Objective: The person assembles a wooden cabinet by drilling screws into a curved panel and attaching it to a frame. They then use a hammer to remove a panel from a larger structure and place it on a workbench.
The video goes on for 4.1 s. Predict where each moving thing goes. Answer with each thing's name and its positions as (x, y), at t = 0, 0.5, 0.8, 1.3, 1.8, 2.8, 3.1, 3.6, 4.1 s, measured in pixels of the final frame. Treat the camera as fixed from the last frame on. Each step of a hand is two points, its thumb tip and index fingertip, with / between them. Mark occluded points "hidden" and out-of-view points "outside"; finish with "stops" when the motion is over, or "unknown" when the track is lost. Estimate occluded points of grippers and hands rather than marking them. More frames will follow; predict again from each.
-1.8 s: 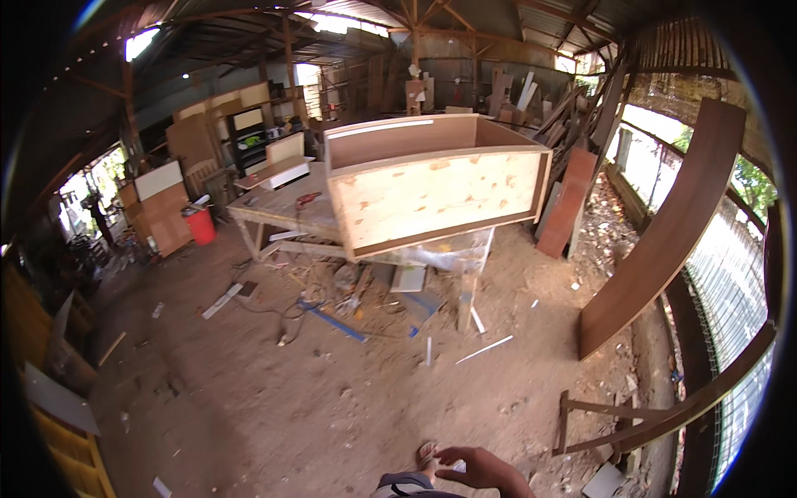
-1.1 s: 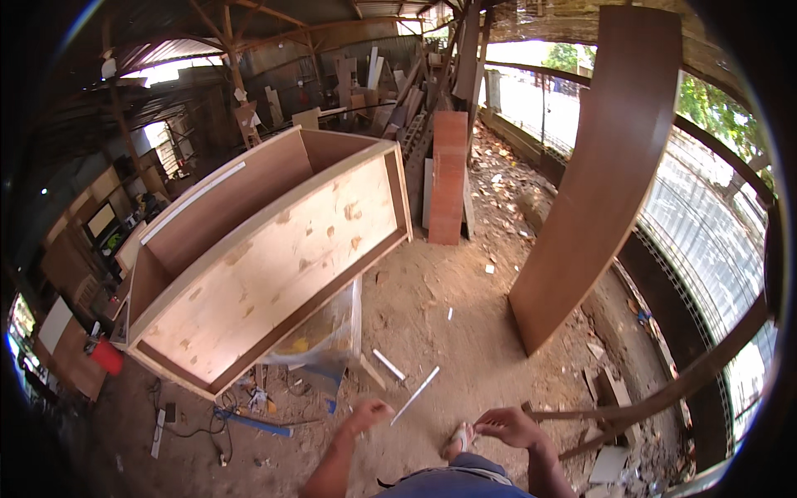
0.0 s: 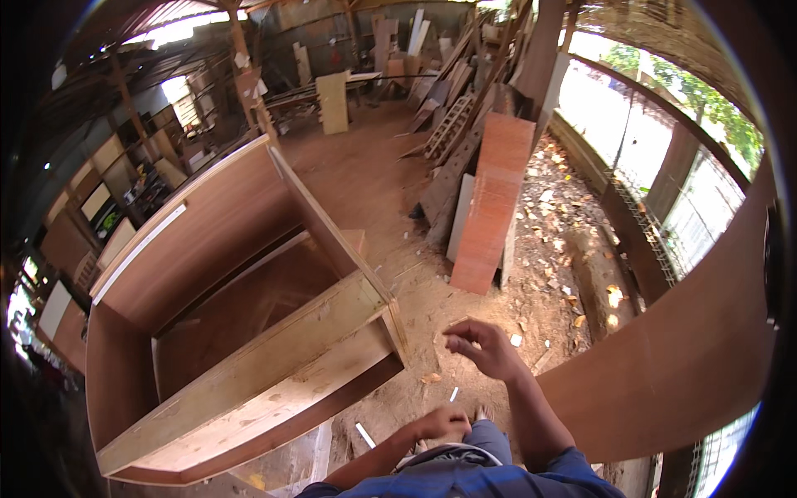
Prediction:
left hand: (465, 428)/(464, 425) (443, 365)/(437, 362) (434, 346)/(426, 344) (408, 329)/(402, 331) (396, 312)/(387, 306) (396, 297)/(381, 291) (389, 300)/(381, 295) (388, 301)/(376, 291) (395, 301)/(382, 290)
right hand: (449, 342)/(447, 339) (386, 302)/(395, 312) (390, 301)/(392, 299) (393, 298)/(392, 294) (404, 291)/(395, 290) (405, 287)/(401, 282) (391, 290)/(383, 286) (391, 290)/(386, 281) (381, 266)/(373, 263)

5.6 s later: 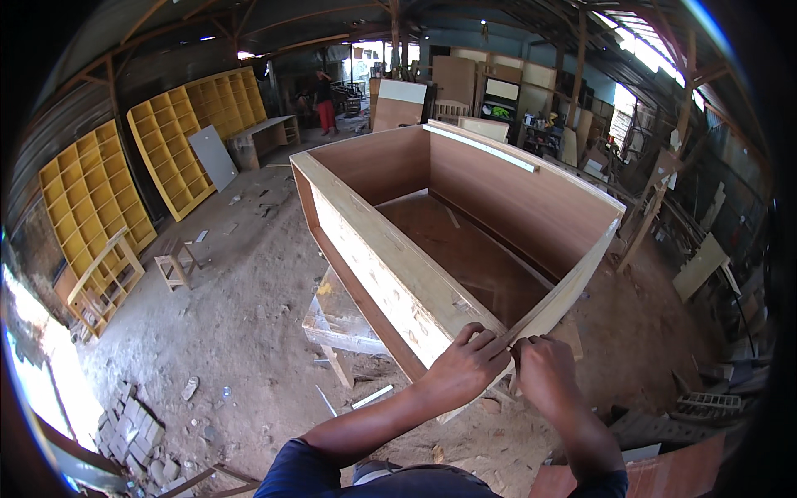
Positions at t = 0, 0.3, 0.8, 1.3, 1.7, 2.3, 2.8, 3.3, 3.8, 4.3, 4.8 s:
handful of dark screws: hidden hidden (473, 415) (452, 428) (418, 441) (456, 427) (462, 421) (458, 426) (454, 427) stops
left hand: (494, 372)/(502, 361) (512, 395)/(523, 383) (478, 408)/(491, 406) (458, 410)/(467, 418) (423, 430)/(428, 435) (463, 411)/(472, 414) (466, 407)/(473, 413) (458, 411)/(467, 419) stops
right hand: (521, 359)/(524, 354) (521, 356)/(525, 346) (520, 353)/(529, 350) (498, 408)/(500, 402) (477, 400)/(479, 398) (479, 397)/(486, 397) (478, 412)/(487, 410) (468, 407)/(474, 406) stops

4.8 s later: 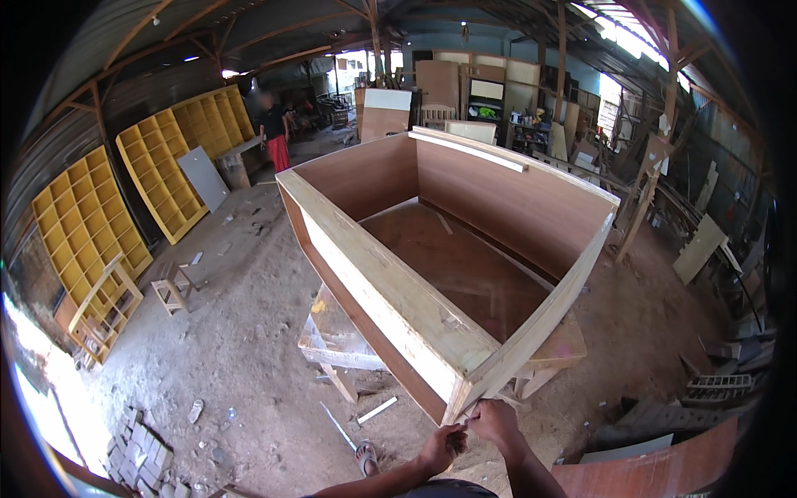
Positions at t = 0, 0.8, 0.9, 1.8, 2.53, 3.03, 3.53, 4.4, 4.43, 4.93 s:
handful of dark screws: (455, 439) (446, 447) (438, 447) (423, 450) (425, 452) (425, 452) (426, 453) (431, 453) (430, 453) (425, 451)
left hand: (456, 426)/(464, 430) (448, 433)/(454, 438) (441, 435)/(447, 440) (423, 438)/(432, 442) (424, 441)/(432, 446) (425, 441)/(435, 444) (426, 442)/(436, 445) (433, 441)/(439, 446) (433, 441)/(438, 447) (426, 439)/(431, 445)
right hand: (468, 422)/(475, 420) (466, 423)/(473, 417) (461, 427)/(466, 423) (471, 423)/(475, 423) (472, 422)/(475, 422) (470, 423)/(475, 420) (468, 424)/(475, 420) (452, 444)/(455, 443) (456, 442)/(458, 440) (467, 428)/(467, 423)

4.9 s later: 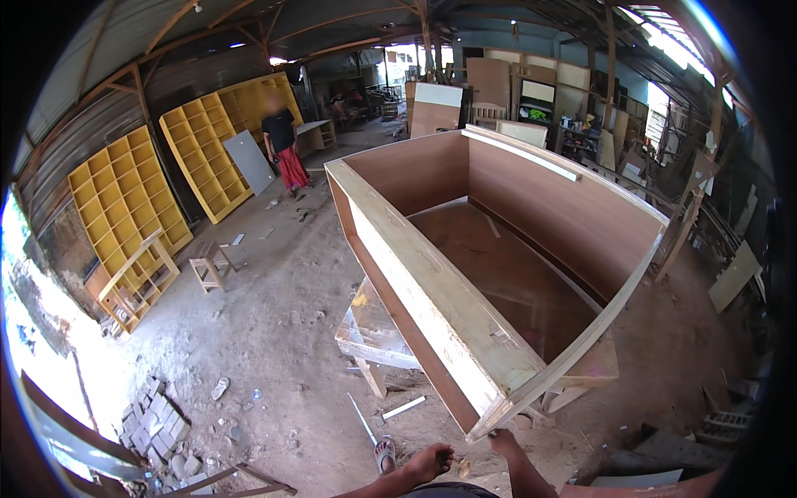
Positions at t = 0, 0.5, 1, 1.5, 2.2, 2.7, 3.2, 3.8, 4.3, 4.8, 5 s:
handful of dark screws: (442, 458) (435, 457) (440, 457) (437, 458) (429, 453) (421, 452) (375, 413) (242, 371) (217, 320) (234, 263) (244, 248)
left hand: (445, 446)/(449, 453) (440, 446)/(444, 453) (441, 445)/(445, 452) (443, 445)/(446, 453) (433, 439)/(436, 447) (415, 436)/(425, 443) (361, 406)/(370, 402) (266, 370)/(250, 345) (213, 323)/(210, 315) (228, 277)/(232, 274) (245, 259)/(245, 259)
right hand: (486, 439)/(486, 433) (515, 412)/(499, 409) (514, 413)/(495, 398) (492, 425)/(476, 418) (489, 428)/(473, 423) (446, 473)/(439, 441) (392, 396)/(364, 402) (271, 367)/(254, 350) (225, 306)/(207, 311) (240, 252)/(232, 261) (249, 237)/(243, 248)

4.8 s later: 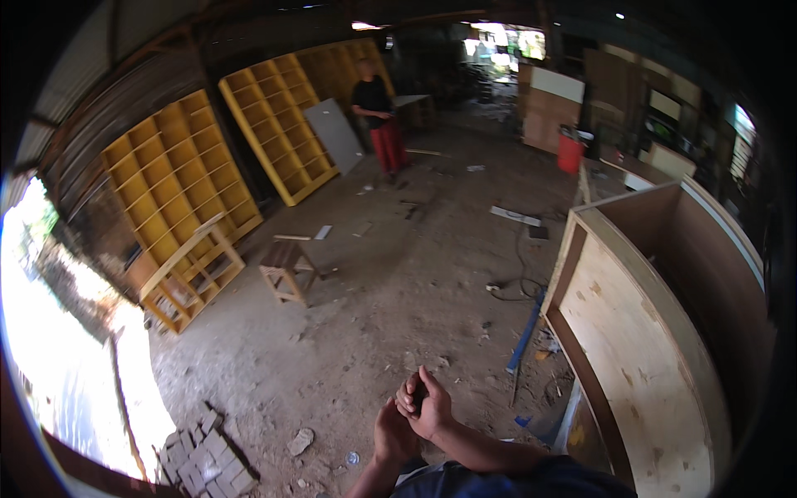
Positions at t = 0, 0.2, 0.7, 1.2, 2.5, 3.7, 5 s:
handful of dark screws: (417, 395) (423, 347) (433, 268) hidden hidden hidden hidden
left hand: (390, 401)/(404, 402) (411, 349)/(414, 354) (434, 263)/(446, 264) (445, 224)/(453, 226) (554, 179)/(557, 181) (610, 220)/(610, 221) (606, 217)/(607, 219)
right hand: (425, 368)/(413, 390) (433, 323)/(420, 344) (442, 247)/(426, 255) (454, 196)/(448, 203) (603, 235)/(604, 234) (608, 226)/(611, 226) (611, 226)/(612, 229)

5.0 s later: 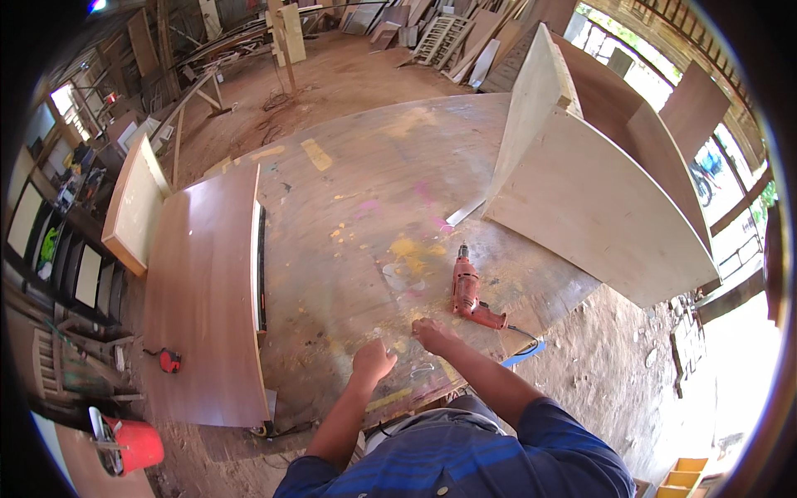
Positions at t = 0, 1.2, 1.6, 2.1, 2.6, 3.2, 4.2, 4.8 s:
handful of dark screws: hidden (366, 366) (374, 361) (365, 368) (465, 398) hidden outside hidden
left hand: (391, 355)/(382, 352) (378, 361)/(377, 365) (367, 347)/(377, 351) (364, 354)/(367, 357) (452, 380)/(464, 384) (625, 469)/(632, 453) (659, 492)/outside unknown
right hand: (419, 334)/(417, 331) (419, 346)/(413, 340) (395, 353)/(396, 349) (382, 365)/(391, 362) (475, 407)/(475, 396) (618, 449)/(618, 433) outside unknown

